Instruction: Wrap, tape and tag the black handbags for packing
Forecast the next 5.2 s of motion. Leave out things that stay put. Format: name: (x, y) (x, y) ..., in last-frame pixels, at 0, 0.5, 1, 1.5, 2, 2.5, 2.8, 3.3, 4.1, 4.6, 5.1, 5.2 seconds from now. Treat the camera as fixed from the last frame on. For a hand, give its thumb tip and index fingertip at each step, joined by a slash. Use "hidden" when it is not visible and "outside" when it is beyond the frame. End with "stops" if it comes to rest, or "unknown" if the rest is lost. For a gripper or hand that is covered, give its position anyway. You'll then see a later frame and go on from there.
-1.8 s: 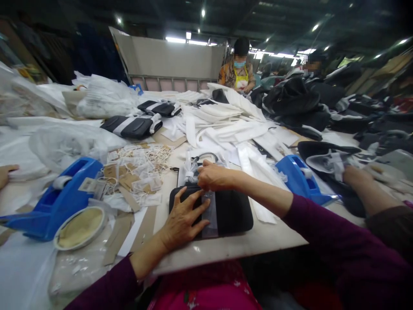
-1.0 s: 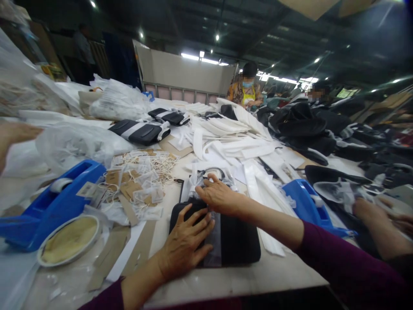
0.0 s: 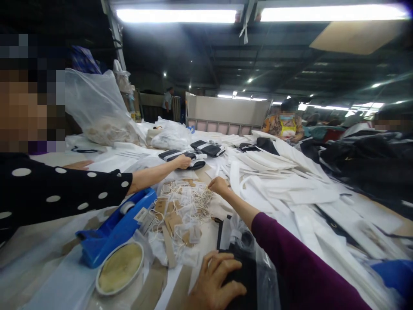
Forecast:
brown hang tag with string: hidden hidden (198, 168) (213, 173) (285, 239) (352, 263) (345, 246) (299, 218) (291, 212) (279, 219) (267, 207) (268, 206)
left hand: outside/(243, 288) (195, 249)/(205, 239) (186, 165)/(186, 158) (209, 158)/(206, 154) (308, 169)/(300, 162) (356, 180)/(340, 171) (299, 176)/(297, 172) (262, 222)/(262, 221) (265, 222)/(266, 223) (273, 221)/(272, 223) (260, 212)/(255, 208) (260, 211)/(254, 208)

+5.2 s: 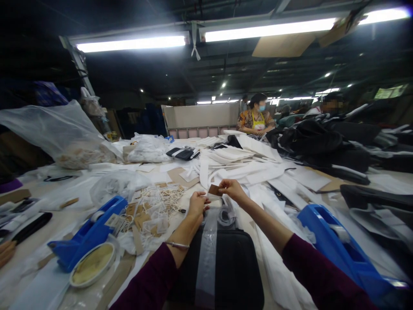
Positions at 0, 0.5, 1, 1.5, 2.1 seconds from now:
brown hang tag with string: (216, 190) (214, 196) (214, 198) (224, 187) (227, 186)
left hand: (208, 196)/(205, 194) (211, 193)/(206, 188) (201, 198)/(204, 202) (215, 195)/(216, 195) (224, 196)/(225, 196)
right hand: (219, 192)/(220, 190) (217, 196)/(214, 195) (221, 205)/(212, 198) (225, 192)/(222, 192) (226, 191)/(224, 191)

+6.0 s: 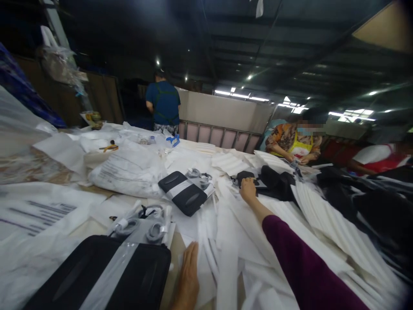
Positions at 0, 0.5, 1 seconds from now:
black handbag with wrapped handles: (250, 180) (250, 183) (249, 169)
right hand: (246, 187)/(244, 184) (245, 188)/(245, 182) (255, 172)/(255, 169)

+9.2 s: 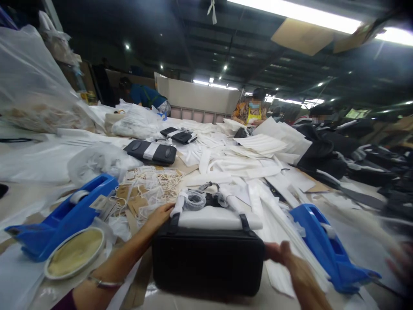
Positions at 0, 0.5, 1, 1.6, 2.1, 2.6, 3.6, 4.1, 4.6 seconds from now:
black handbag with wrapped handles: (208, 254) (212, 248) stops
thin translucent white sheet: (203, 179) (206, 177) (263, 180) (234, 163) (48, 309) (8, 303) outside hidden hidden
left hand: (179, 210)/(183, 208) (173, 208)/(174, 204) (173, 215)/(173, 209) (154, 232)/(159, 219) outside/(35, 306) outside outside (164, 251)/(160, 225) (175, 207)/(177, 205)
right hand: (280, 238)/(265, 237) (225, 176)/(220, 170) (269, 181)/(265, 173) (238, 166)/(235, 165) outside outside/(37, 236) outside/(13, 246) (283, 261)/(282, 238) (263, 216)/(252, 213)

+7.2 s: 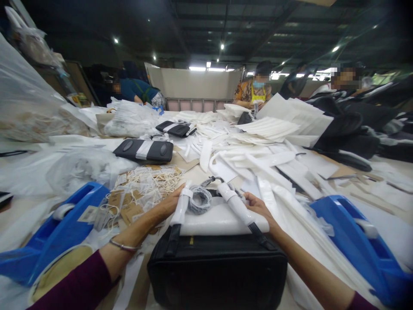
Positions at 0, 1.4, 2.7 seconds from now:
white foam padding sheet: (218, 220) (213, 214) (211, 223)
right hand: (238, 204)/(243, 202) (251, 221)/(245, 206) (250, 241)/(253, 243)

